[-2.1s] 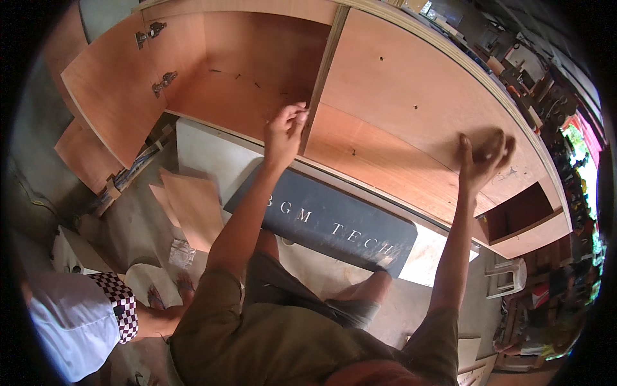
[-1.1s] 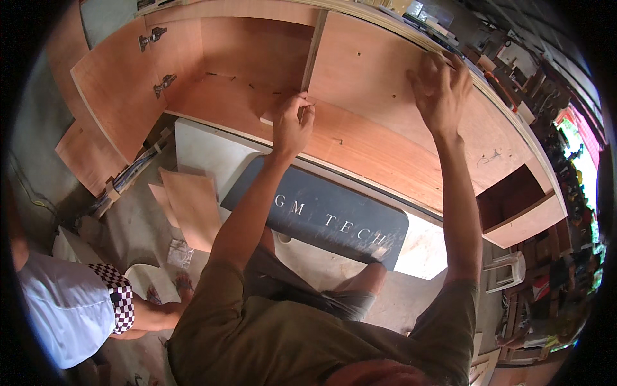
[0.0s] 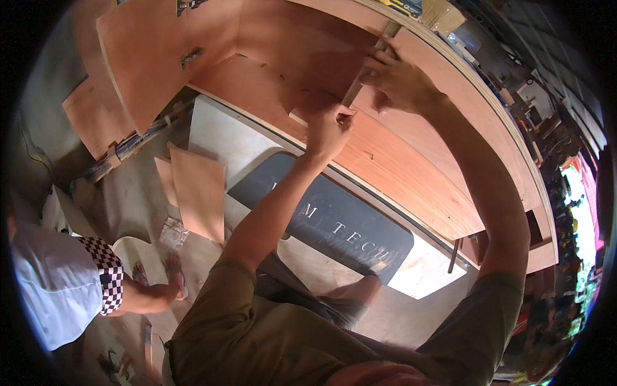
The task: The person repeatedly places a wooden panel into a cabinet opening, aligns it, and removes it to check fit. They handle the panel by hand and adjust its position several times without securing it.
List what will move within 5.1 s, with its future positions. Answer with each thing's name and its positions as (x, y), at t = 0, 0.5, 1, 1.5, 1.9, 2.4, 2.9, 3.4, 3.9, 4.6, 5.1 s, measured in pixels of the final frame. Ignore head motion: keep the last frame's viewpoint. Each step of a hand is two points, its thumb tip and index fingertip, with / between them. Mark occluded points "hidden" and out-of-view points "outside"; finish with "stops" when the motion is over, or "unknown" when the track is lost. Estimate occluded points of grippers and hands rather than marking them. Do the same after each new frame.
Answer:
large plywood panel: (445, 130) (436, 133) (437, 129) (437, 129) (436, 128) (439, 132) (449, 119) (436, 106) (437, 117) (471, 145) (488, 153)
small dark screw: hidden hidden hidden hidden hidden hidden hidden hidden hidden (427, 138) (457, 180)
left hand: (353, 116)/(351, 113) (358, 113)/(355, 110) (369, 111)/(359, 106) (367, 115)/(360, 115) (366, 114)/(361, 114) (373, 116)/(362, 114) (316, 109)/(307, 110) (283, 88)/(280, 82) (285, 74)/(293, 76) (419, 139)/(419, 132) (464, 161)/(474, 159)
right hand: (383, 108)/(363, 82) (380, 98)/(367, 79) (383, 100)/(368, 79) (384, 99)/(370, 77) (385, 98)/(369, 77) (382, 99)/(366, 76) (394, 103)/(379, 75) (437, 137)/(434, 116) (436, 151)/(438, 128) (420, 142)/(423, 132) (472, 165)/(461, 151)

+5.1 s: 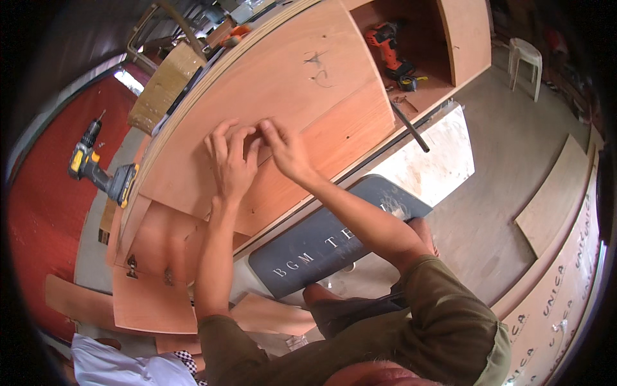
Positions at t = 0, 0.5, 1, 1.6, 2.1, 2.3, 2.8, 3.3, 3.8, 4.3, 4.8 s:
large plywood panel: (255, 96) (284, 111) (291, 104) (275, 110) (233, 134) (237, 125) (253, 116) (273, 120) (267, 111) stops
small dark screw: (289, 135) (348, 100) (358, 97) (360, 93) hidden hidden hidden hidden (363, 91) (353, 94) (352, 94)
left hand: (254, 138)/(251, 128) (349, 61)/(360, 31) (356, 48)/(354, 32) (353, 58)/(353, 46) (361, 40)/(349, 39) (291, 98)/(285, 85) (225, 125)/(187, 106) (364, 31)/(352, 14) (355, 21)/(336, 6) (357, 26)/(339, 10) (356, 28)/(338, 12)
right hand: (266, 122)/(255, 129) (349, 103)/(342, 102) (362, 101)/(368, 100) (367, 98)/(372, 99) (368, 81)/(373, 79) (371, 84)/(374, 81) (373, 82)/(378, 83) (377, 85)/(381, 88) (363, 94)/(369, 92) (354, 95)/(361, 89) (354, 92)/(360, 90)

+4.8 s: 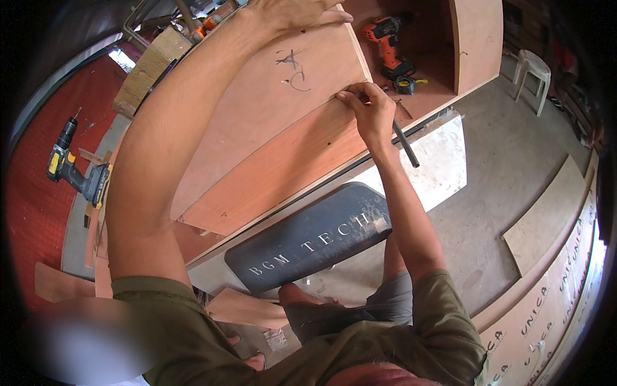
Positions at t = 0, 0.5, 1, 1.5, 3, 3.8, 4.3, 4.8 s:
large plywood panel: (239, 116) (243, 110) (219, 102) (243, 100) (227, 123) (225, 132) (219, 126) (221, 133)
small dark screw: (338, 95) (346, 94) (350, 91) hidden hidden hidden hidden hidden
left hand: (348, 21)/(329, 1) (345, 23)/outside (332, 72)/(338, 47) (235, 178)/(218, 164) (192, 201)/(178, 210) (192, 203)/(175, 212) (192, 202)/(166, 205) (191, 202)/(164, 205)
right hand: (341, 93)/(349, 90) (345, 99)/(363, 91) (354, 84)/(365, 71) (362, 72)/(381, 64) (354, 74)/(378, 65) (344, 87)/(374, 71) stops

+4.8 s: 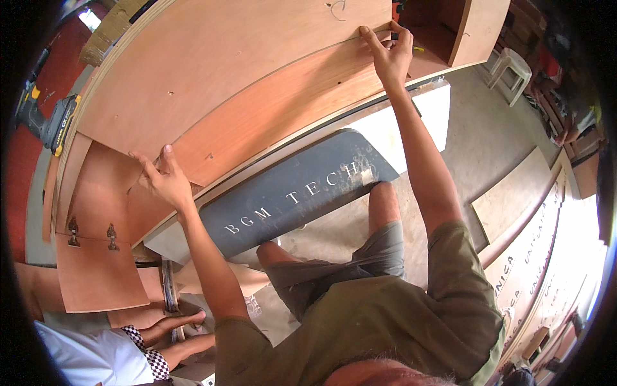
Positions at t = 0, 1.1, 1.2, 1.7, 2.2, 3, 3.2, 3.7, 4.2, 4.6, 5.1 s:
large plywood panel: (222, 58) (181, 84) (178, 86) (184, 83) (182, 80) (186, 58) (191, 48) (208, 69) (217, 77) (223, 61) (221, 58)
left hand: (168, 146)/(133, 152) (178, 140)/(138, 149) (177, 140)/(138, 149) (183, 146)/(158, 155) (183, 143)/(156, 153) (163, 136)/(146, 158) (163, 132)/(141, 160) (186, 114)/(137, 149) (185, 129)/(141, 145) (179, 133)/(137, 150) (177, 134)/(138, 149)
right hand: (359, 30)/(391, 25) (147, 26)/(133, 12) (143, 28)/(135, 14) (162, 2)/outside outside outside outside outside (320, 21)/outside (357, 23)/(384, 23) (351, 20)/(384, 19)

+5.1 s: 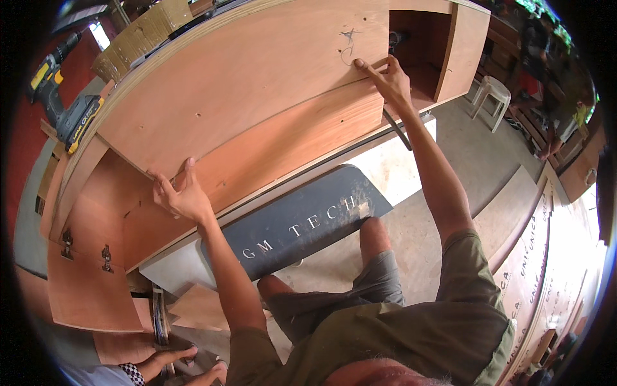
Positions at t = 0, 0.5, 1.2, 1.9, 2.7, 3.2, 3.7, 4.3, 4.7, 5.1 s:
large plywood panel: (241, 92) (238, 89) (253, 74) (250, 75) (262, 67) (263, 73) (217, 111) (216, 103) (217, 102) (208, 113)
left hand: (191, 160)/(151, 168) (189, 162)/(151, 170) (184, 161)/(152, 170) (185, 161)/(149, 169) (175, 181)/(165, 187) (165, 190)/(162, 190) (163, 244)/(160, 247) (172, 216)/(165, 215) (160, 192)/(147, 191) (174, 67)/(155, 49)
right hand: (354, 65)/(380, 63) (352, 68)/(382, 64) (348, 65)/(383, 61) (312, 65)/(336, 36) (161, 91)/(160, 53) (164, 91)/(158, 56) (183, 66)/(178, 31) (190, 57)/(180, 28) (190, 62)/(182, 30) (178, 74)/(169, 37)

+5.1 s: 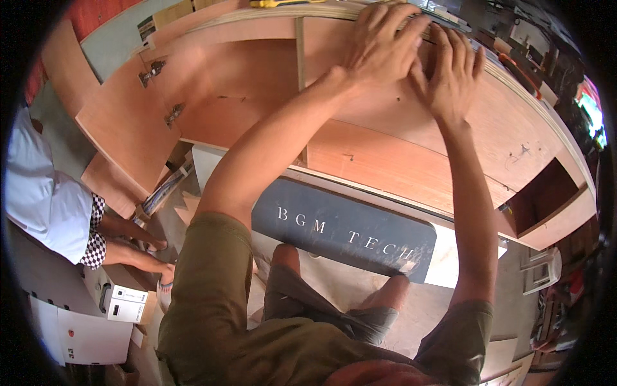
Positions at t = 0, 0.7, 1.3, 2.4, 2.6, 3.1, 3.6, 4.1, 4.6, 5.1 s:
large plywood panel: (410, 106) (454, 120) (464, 121) (449, 121) (443, 112) (429, 113) (427, 100) (444, 102) (452, 112) (437, 101)
small dark screw: (507, 188) (507, 188) (507, 187) hidden hidden hidden (498, 153) (385, 98) (385, 116) hidden
left hand: (415, 46)/(420, 19) (415, 56)/(420, 25) (424, 74)/(436, 37) (407, 68)/(415, 26) (356, 73)/(306, 36) (329, 116)/(295, 104) (341, 120)/(312, 94) (337, 118)/(315, 96) (378, 119)/(382, 106) (296, 169)/(295, 164)
right hand: (412, 53)/(435, 24) (501, 235)/(498, 233) (505, 183)/(495, 186) (523, 202)/(521, 197) (513, 181)/(514, 179) (518, 184)/(518, 182) (502, 157)/(501, 153) (389, 101)/(393, 99) (382, 123)/(384, 115) (427, 130)/(434, 125)

